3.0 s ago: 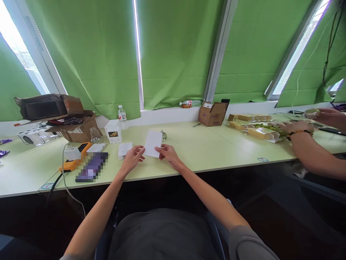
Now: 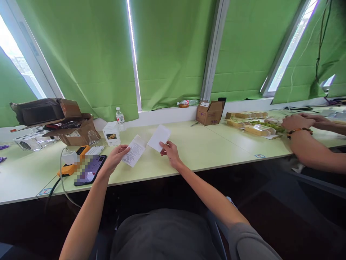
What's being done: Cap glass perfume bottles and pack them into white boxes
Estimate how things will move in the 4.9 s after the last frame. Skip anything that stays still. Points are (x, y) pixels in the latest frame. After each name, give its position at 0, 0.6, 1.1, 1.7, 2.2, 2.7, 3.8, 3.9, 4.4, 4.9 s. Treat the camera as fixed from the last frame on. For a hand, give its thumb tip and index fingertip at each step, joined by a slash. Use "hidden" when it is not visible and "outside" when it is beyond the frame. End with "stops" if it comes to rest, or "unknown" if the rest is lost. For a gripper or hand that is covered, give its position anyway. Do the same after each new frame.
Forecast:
white cardboard insert: (159, 139) (165, 135) (162, 135) (155, 141) (153, 141) (155, 140) (153, 143) stops
white printed perfume box: (134, 152) (140, 151) (140, 153) (145, 157) (146, 157) (146, 157) (149, 157) stops
left hand: (131, 148)/(132, 147) (137, 151)/(135, 142) (137, 155)/(140, 143) (139, 158)/(142, 145) (140, 158)/(142, 148) (140, 158)/(140, 148) (144, 157)/(143, 148) (144, 155)/(143, 148) (144, 153)/(145, 148) (144, 153)/(146, 145)
right hand: (161, 143)/(162, 144) (166, 140)/(166, 142) (162, 141)/(162, 140) (157, 150)/(156, 147) (155, 148)/(156, 145) (157, 147)/(159, 145) (156, 149)/(157, 144) (156, 148)/(158, 142) (156, 149)/(157, 138) (157, 147)/(157, 139)

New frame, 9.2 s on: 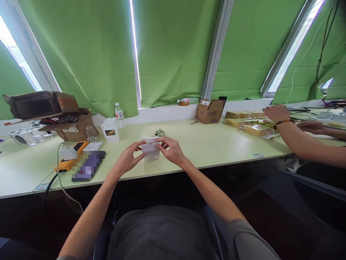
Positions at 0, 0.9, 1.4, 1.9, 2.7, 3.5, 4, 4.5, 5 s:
white printed perfume box: (151, 150) (150, 150) (149, 149) (149, 150) (147, 149) (141, 154) (138, 150) (136, 148) (130, 147)
left hand: (146, 154)/(147, 143) (144, 152)/(146, 144) (144, 152)/(145, 143) (143, 150)/(143, 142) (142, 150)/(138, 137) (141, 154)/(141, 146) (138, 156)/(142, 152) (130, 155)/(134, 149) (129, 151)/(128, 149)
right hand: (157, 145)/(155, 143) (157, 147)/(155, 145) (158, 147)/(155, 146) (158, 148)/(155, 149) (158, 147)/(153, 140) (166, 140)/(162, 137) (165, 142)/(162, 141) (165, 143)/(162, 143) (163, 144)/(161, 145)

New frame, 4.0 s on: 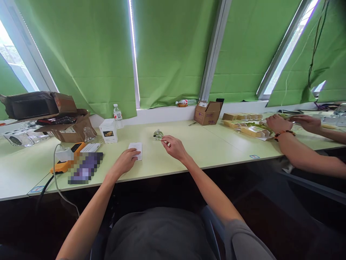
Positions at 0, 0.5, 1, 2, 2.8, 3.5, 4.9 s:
white printed perfume box: (136, 151) (134, 150) (128, 148) (125, 146) stops
small silver bottle cap: (155, 134) (155, 134) (155, 134) (155, 134) (154, 136) (150, 144) (145, 147)
left hand: (137, 158)/(141, 154) (128, 156)/(133, 150) (127, 152)/(126, 151) (130, 155)/(125, 147) stops
right hand: (164, 143)/(161, 142) (163, 144)/(161, 145) (161, 145)/(160, 146) (157, 145)/(155, 141) (156, 140)/(154, 138) (152, 147)/(149, 144) (160, 134)/(162, 128)

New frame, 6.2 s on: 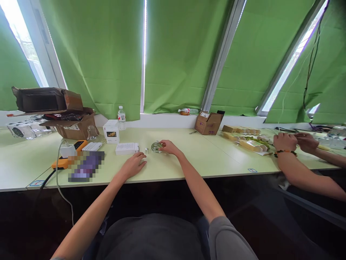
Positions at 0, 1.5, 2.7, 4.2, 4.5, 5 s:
round glass perfume bottle: (156, 147) (159, 151) (157, 151) (152, 155) stops
small silver bottle cap: (146, 150) (146, 150) (147, 148) (153, 147) stops
left hand: (146, 162)/(148, 158) (145, 150)/(145, 149) (149, 148)/(150, 147) (153, 147)/(154, 146) stops
right hand: (159, 150)/(158, 145) (165, 149)/(163, 147) (161, 152)/(160, 148) (156, 155)/(153, 150) stops

